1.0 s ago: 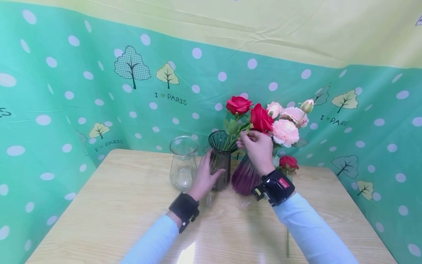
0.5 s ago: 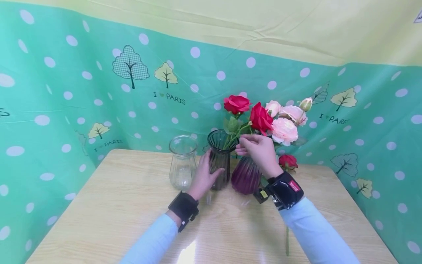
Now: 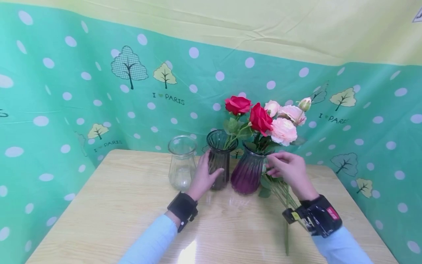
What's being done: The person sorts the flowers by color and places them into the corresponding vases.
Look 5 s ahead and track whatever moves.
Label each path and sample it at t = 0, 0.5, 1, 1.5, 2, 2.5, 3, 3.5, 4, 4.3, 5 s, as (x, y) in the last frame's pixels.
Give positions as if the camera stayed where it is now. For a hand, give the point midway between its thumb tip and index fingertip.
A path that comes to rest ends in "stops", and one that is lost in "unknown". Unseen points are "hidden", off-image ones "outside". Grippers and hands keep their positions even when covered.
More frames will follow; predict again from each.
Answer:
large red rose: (287, 205) (287, 205) (287, 205) (288, 162) (288, 163) (297, 159) (336, 155) (376, 161) (371, 153) (355, 145) (293, 110)
right hand: (266, 157) (296, 180) (295, 188) (292, 189) (289, 188) (288, 185) (299, 172) (321, 159) (305, 151) (290, 145) (254, 133)

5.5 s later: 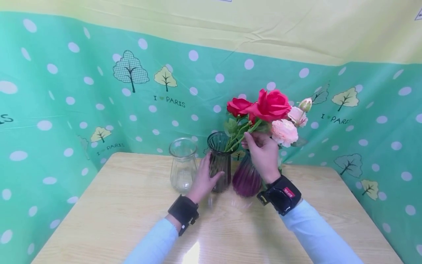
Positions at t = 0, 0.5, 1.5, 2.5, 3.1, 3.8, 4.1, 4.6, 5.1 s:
large red rose: (270, 106) (255, 111) (251, 119) stops
right hand: (243, 135) (233, 139) (237, 141) (243, 152) (271, 168) (287, 183) (287, 188) (285, 197) (278, 196)

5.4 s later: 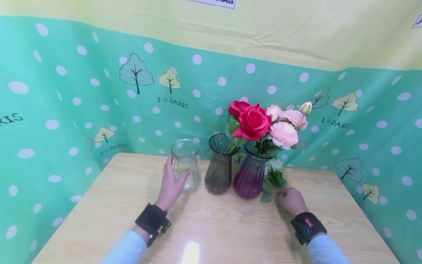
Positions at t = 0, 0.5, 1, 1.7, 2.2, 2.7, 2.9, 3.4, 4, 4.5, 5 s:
pale green rose: (274, 164) (274, 164) (276, 165) (294, 151) (334, 168) (342, 171) (337, 169) (314, 164) (288, 154) (262, 143) (238, 139)
right hand: (276, 197) (274, 195) (273, 194) (292, 176) (296, 180) (291, 166) (287, 160) (267, 157) (245, 148) (226, 143) (210, 145)

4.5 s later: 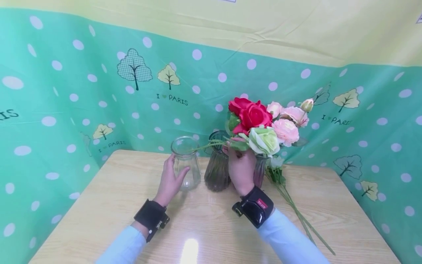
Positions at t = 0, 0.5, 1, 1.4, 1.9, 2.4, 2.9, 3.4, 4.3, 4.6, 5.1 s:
pale green rose: (263, 141) (238, 136) (222, 136) (217, 134) (219, 130) stops
pale green rose: (276, 161) (276, 161) (276, 161) (276, 161) (276, 161) (276, 161) (276, 161) (276, 161) (276, 160) (276, 160) (310, 151)
right hand: (226, 141) (210, 142) (201, 146) (197, 146) (197, 152) (228, 167) (278, 169) (291, 180) (287, 190) (286, 189) (295, 178)

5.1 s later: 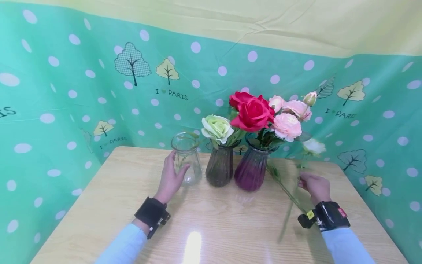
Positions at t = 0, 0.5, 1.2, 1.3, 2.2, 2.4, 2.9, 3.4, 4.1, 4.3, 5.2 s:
pale green rose: (313, 147) (349, 167) (338, 167) (336, 168) (281, 153) (269, 145) (245, 134) (223, 134) (214, 128) stops
right hand: (298, 174) (295, 171) (268, 159) (264, 157) (221, 148) (214, 145) (204, 137) (193, 140) (192, 148) (198, 152) (260, 167)

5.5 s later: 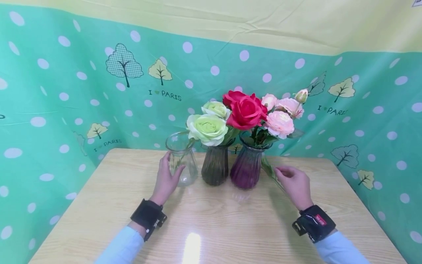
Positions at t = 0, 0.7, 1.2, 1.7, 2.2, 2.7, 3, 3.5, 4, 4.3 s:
pale green rose: (268, 169) (268, 169) (266, 170) (269, 164) (308, 149) hidden (336, 165) (315, 167) (282, 152) (264, 139)
right hand: (275, 170) (279, 183) (275, 185) (274, 183) (282, 173) (278, 168) (271, 162) (244, 156) (219, 147) (212, 141)

